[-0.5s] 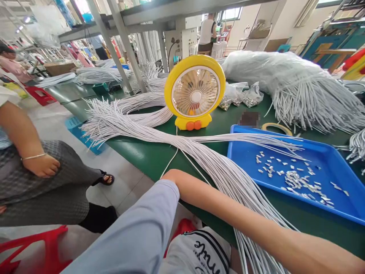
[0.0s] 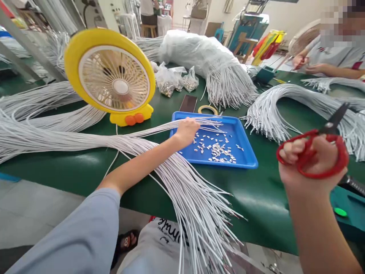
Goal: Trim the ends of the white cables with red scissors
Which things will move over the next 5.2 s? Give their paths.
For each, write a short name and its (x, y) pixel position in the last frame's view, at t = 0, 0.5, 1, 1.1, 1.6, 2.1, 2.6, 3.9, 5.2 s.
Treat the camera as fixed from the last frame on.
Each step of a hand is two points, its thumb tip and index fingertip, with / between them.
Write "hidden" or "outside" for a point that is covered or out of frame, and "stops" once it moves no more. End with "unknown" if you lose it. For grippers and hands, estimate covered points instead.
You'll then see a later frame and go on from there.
red scissors: (319, 145) (311, 117) (314, 112) (300, 108) (268, 115) (268, 115) (262, 116) (264, 123) (272, 132)
white cable: hidden (168, 128) (266, 187) (268, 189) (232, 122) (232, 124) (229, 121) (233, 122) (217, 135)
left hand: (193, 129)/(193, 130) (194, 122)/(192, 121) (263, 187)/(257, 192) (261, 178)/(258, 184) (237, 122)/(236, 129) (241, 132)/(234, 130) (234, 123)/(232, 125) (239, 131)/(244, 125) (231, 123)/(233, 124)
right hand: (312, 137)/(309, 151) (329, 98)/(303, 107) (303, 98)/(324, 92) (283, 97)/(297, 96) (238, 117)/(262, 105) (240, 116)/(262, 104) (241, 113)/(260, 104) (238, 122)/(253, 106) (271, 101)/(263, 120)

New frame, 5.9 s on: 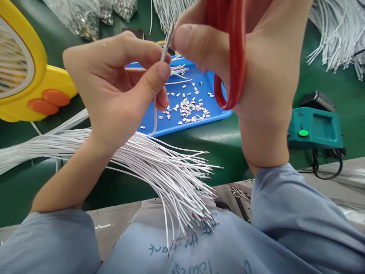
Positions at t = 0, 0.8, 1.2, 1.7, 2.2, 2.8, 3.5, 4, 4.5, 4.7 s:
red scissors: (231, 49) (204, 24) (192, 57) (185, 64) (184, 69) (183, 69) (182, 74) (244, 17) hidden (227, 40)
white cable: (156, 95) (142, 92) (107, 84) (111, 99) (120, 107) (124, 110) (120, 47) (115, 102) (167, 69) (170, 69)
left hand: (176, 67)/(175, 63) (152, 48)/(159, 39) unknown

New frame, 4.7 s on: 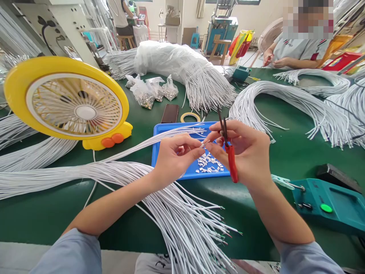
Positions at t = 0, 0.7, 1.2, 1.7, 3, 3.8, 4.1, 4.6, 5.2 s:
red scissors: (228, 147) (231, 142) (232, 141) (228, 138) (234, 123) (310, 116) (247, 122) (243, 139) (238, 143)
white cable: (201, 148) (189, 167) (186, 165) (188, 167) hidden hidden hidden hidden hidden
white cable: hidden hidden hidden hidden hidden (216, 165) (217, 181) (195, 162) (203, 146)
left hand: (211, 150)/(205, 150) (208, 154)/(209, 162) (209, 155)/(195, 150) (208, 151)/(206, 154) (184, 148)/(183, 151) (212, 172)/(206, 176) (216, 184)/(229, 188) (206, 150)/(209, 160) (206, 152)/(207, 148)
right hand: (204, 146)/(208, 130) (205, 146)/(211, 129) (203, 143)/(211, 128) (206, 140)/(209, 126) (216, 126)/(217, 114) (289, 102)/(309, 92) (220, 125)/(230, 110) (209, 146)/(220, 125) (207, 144)/(219, 124)

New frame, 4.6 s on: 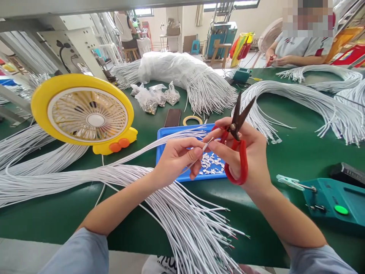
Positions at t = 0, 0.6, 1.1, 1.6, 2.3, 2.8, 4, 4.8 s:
red scissors: (236, 137) (232, 141) (227, 142) (231, 141) (214, 149) (208, 151) (208, 154) (207, 154)
white cable: (194, 161) (202, 146) (190, 149) (193, 152) (184, 154) (183, 143) (187, 140) (187, 139)
left hand: (204, 149)/(207, 159) (204, 151)/(206, 148) (198, 142)/(201, 145) (202, 146)/(206, 150) (195, 139)/(198, 139) (193, 136)/(192, 143) (197, 143)/(202, 146) (196, 141)/(199, 147)
right hand: (205, 145)/(214, 125) (204, 144)/(213, 125) (205, 140)/(208, 126) (203, 143)/(210, 126) (200, 147)/(200, 136) (196, 147)/(192, 138) (196, 152)/(191, 141) (193, 151)/(189, 139)

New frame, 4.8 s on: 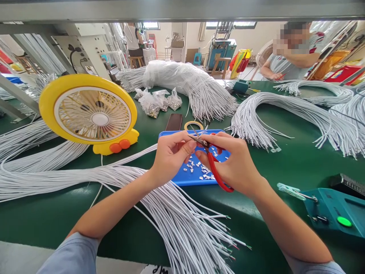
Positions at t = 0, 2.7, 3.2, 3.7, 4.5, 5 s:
red scissors: (210, 156) hidden hidden (220, 152) (228, 142) (225, 141)
white cable: (192, 140) hidden hidden (199, 145) (192, 161) (202, 146)

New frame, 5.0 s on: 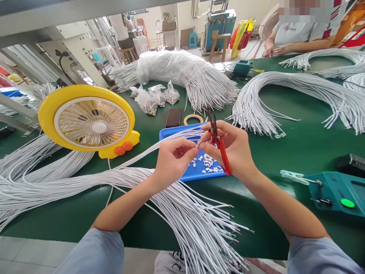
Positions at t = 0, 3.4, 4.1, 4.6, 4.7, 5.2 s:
red scissors: (218, 142) hidden (246, 153) (231, 158) stops
white cable: hidden hidden (195, 162) (196, 184) (196, 183) (210, 161)
left hand: (206, 152)/(200, 152) (183, 151)/(178, 144) (213, 163)/(205, 161) (217, 166)/(214, 166) (215, 165)/(213, 166) (212, 163)/(210, 164)

